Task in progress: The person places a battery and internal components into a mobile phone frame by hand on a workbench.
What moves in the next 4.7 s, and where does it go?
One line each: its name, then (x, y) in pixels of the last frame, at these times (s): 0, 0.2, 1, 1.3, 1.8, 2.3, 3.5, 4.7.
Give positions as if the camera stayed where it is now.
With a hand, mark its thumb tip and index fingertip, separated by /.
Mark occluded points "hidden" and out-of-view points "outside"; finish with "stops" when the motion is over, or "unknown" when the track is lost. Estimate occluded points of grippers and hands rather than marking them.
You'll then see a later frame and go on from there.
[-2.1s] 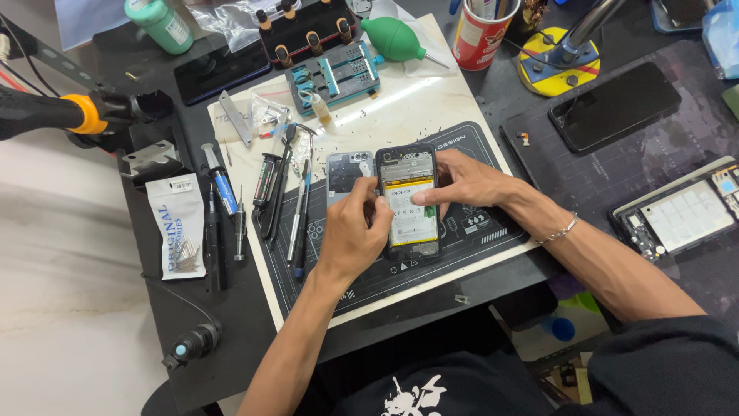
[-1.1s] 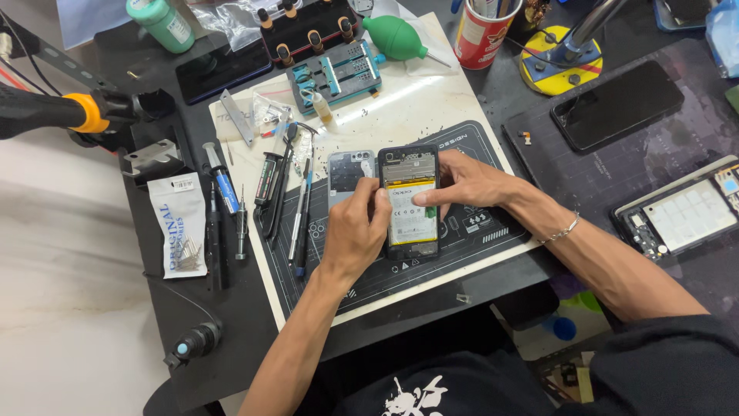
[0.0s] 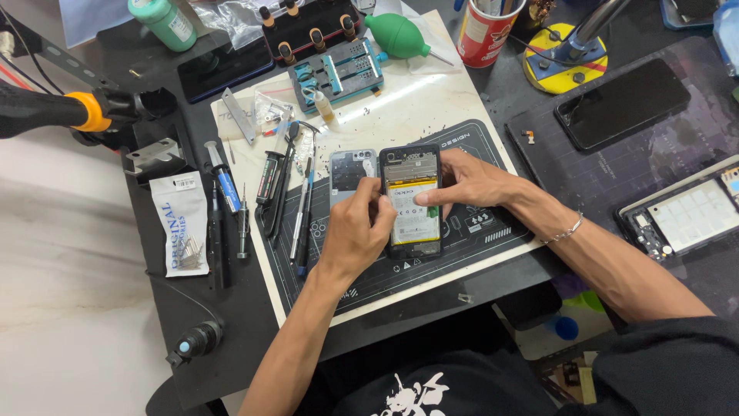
open black phone with exposed battery: (412, 201) (412, 202) (413, 207) (414, 207) (415, 207) (414, 212) (412, 216) (411, 221)
left hand: (386, 198)/(383, 192) (385, 190)/(384, 190) (379, 185)/(379, 194) (387, 198)/(383, 191) (386, 197)/(384, 187) (380, 190)/(379, 191) (380, 196)/(375, 171) (374, 191)/(379, 167)
right hand: (421, 201)/(408, 183) (422, 201)/(407, 183) (420, 204)/(406, 185) (420, 206)/(408, 187) (422, 207)/(406, 188) (421, 207)/(407, 192) (419, 206)/(407, 195) (416, 210)/(406, 198)

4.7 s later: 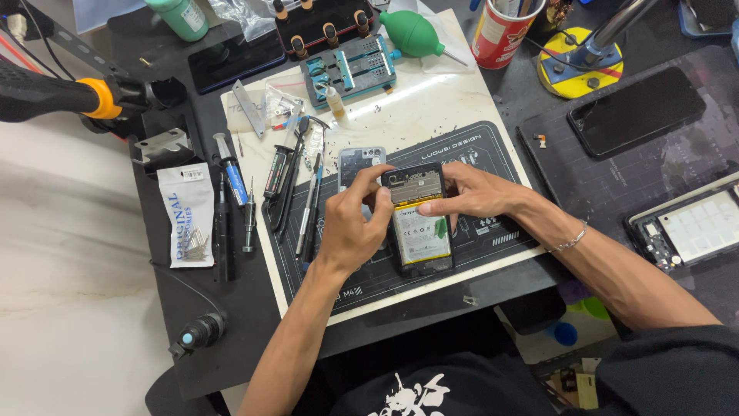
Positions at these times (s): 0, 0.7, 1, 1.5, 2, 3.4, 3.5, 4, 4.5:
left hand: (384, 189)/(390, 166) (383, 184)/(387, 171) (381, 181)/(387, 174) (382, 183)/(386, 173) (377, 177)/(388, 175) (385, 178)/(384, 182) (387, 175)/(386, 180) (366, 170)/(371, 169) (369, 171)/(362, 156)

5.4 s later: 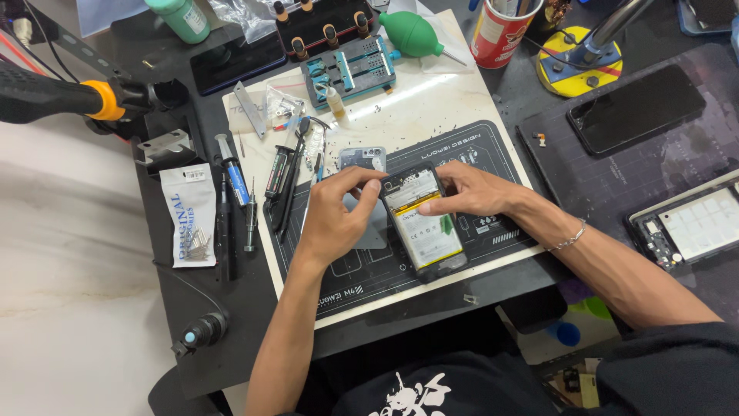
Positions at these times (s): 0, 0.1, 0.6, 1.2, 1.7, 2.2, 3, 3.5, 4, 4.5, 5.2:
open black phone with exposed battery: (425, 222) (428, 220) (441, 217) (446, 217) (445, 219) (446, 219) (447, 219) (445, 220) (447, 221) stops
left hand: (379, 184)/(384, 176) (375, 187)/(379, 177) (384, 196)/(377, 202) (385, 201)/(381, 199) (391, 191)/(381, 204) (391, 189)/(384, 199) (386, 205)/(383, 202) (388, 198)/(381, 205) (392, 194)/(380, 205) (396, 183)/(387, 201) (398, 190)/(390, 196)
right hand: (423, 212)/(409, 200) (423, 205)/(407, 192) (417, 193)/(409, 201) (417, 193)/(408, 201) (415, 199)/(407, 204) stops

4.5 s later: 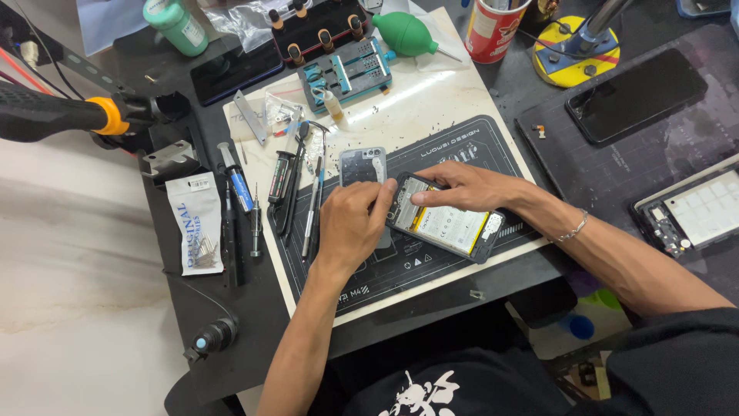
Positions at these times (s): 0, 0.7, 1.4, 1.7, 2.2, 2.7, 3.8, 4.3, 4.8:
left hand: (392, 183)/(385, 202) (395, 190)/(388, 197) (397, 188)/(388, 198) (398, 185)/(385, 203) (398, 187)/(384, 206) (397, 194)/(393, 198) (398, 191)/(394, 194) stops

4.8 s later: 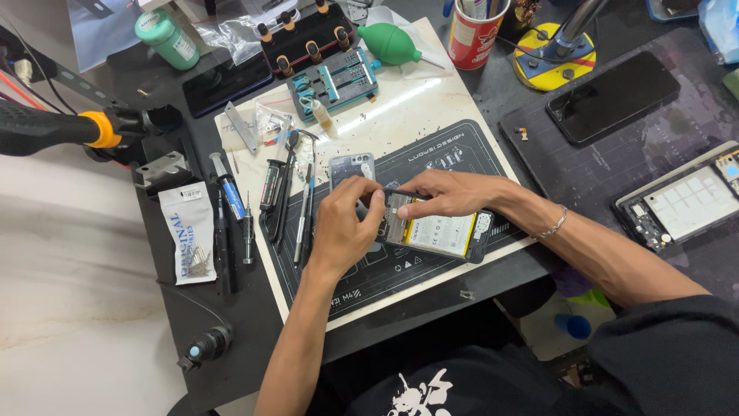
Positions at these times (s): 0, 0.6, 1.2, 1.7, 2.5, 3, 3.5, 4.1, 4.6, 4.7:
open black phone with exposed battery: (434, 226) (435, 227) (435, 225) (435, 226) (431, 228) (430, 229) (387, 173) (397, 153) (398, 163) (396, 165)
left hand: (379, 192)/(377, 193) (381, 185)/(378, 192) (380, 191)/(376, 191) (379, 189)/(374, 188) (361, 187)/(354, 169) (378, 195)/(378, 197) (320, 170)/(325, 173) (357, 189)/(361, 200) (364, 194)/(363, 200) (362, 193)/(362, 201)
right hand: (401, 217)/(396, 214) (401, 218)/(398, 213) (400, 217)/(398, 218) (401, 218)/(396, 217) (399, 218)/(393, 217) (403, 221)/(392, 215) (420, 173)/(403, 153) (411, 171)/(404, 129) (408, 176)/(399, 136) (407, 180)/(399, 138)

